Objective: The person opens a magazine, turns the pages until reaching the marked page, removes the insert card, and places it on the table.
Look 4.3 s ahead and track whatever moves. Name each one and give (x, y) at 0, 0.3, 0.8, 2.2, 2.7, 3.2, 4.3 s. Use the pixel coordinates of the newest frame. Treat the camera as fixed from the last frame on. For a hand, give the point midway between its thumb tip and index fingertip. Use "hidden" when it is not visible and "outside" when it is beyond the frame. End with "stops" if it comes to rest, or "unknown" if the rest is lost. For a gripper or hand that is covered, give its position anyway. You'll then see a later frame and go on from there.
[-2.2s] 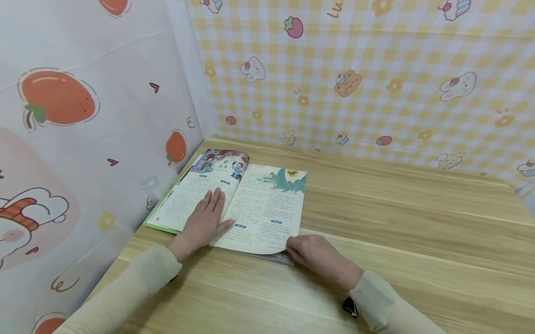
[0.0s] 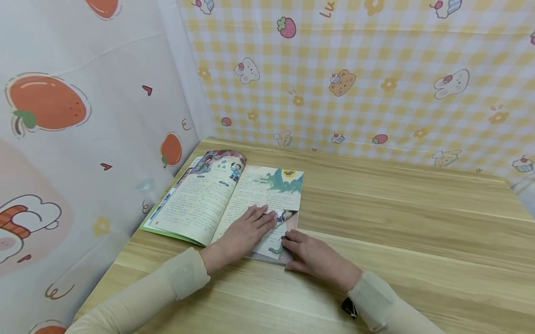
left hand: (267, 229) (254, 219) (237, 215) (220, 211) unknown

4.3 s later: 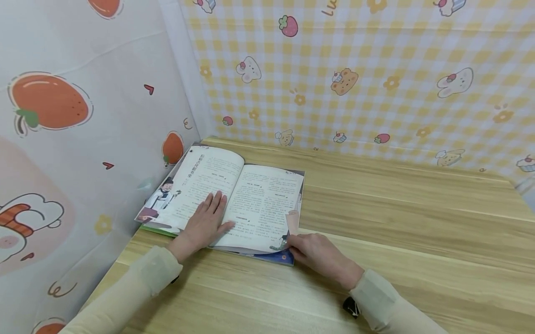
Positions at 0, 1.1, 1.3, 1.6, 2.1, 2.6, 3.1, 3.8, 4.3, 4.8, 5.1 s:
left hand: (224, 211) (258, 232) (263, 234) (264, 234) (261, 230) (260, 220) (261, 212) (261, 222) (251, 213) (238, 214) (232, 213)
right hand: (287, 253) (285, 248) (284, 248) (283, 247) (283, 245) (286, 237) (283, 247) (285, 255) unknown

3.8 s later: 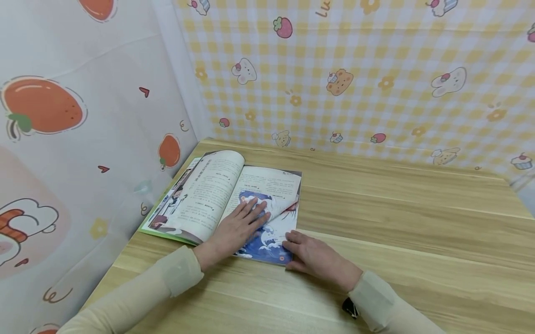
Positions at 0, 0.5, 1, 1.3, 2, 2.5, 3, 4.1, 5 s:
left hand: (259, 223) (249, 214) (236, 216) (230, 214) (209, 207) stops

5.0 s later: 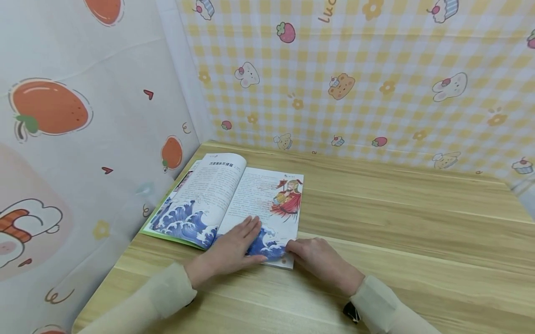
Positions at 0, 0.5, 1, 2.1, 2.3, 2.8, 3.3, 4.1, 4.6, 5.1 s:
left hand: (259, 241) (277, 244) (276, 235) (270, 219) (270, 219) (270, 235) (253, 221) (240, 217) (218, 213) (199, 212)

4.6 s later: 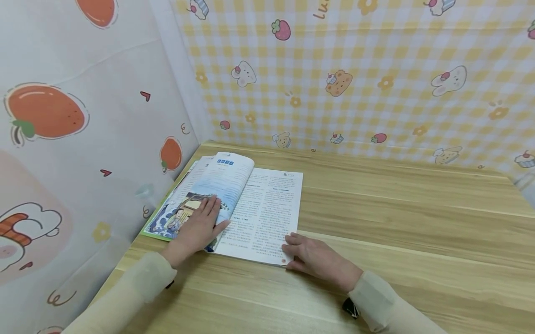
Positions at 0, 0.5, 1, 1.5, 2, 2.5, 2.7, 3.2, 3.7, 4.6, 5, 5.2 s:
left hand: (218, 213) (199, 212) (199, 213) (199, 213) (201, 209) (231, 217) (250, 229) (273, 245) (277, 244) (271, 228) (271, 223) (271, 223)

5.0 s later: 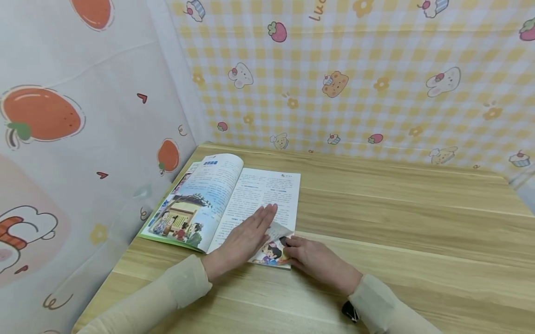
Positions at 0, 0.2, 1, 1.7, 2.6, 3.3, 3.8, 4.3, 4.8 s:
left hand: (269, 223) (269, 224) (264, 231) (254, 229) (228, 224) (201, 213) (196, 214) stops

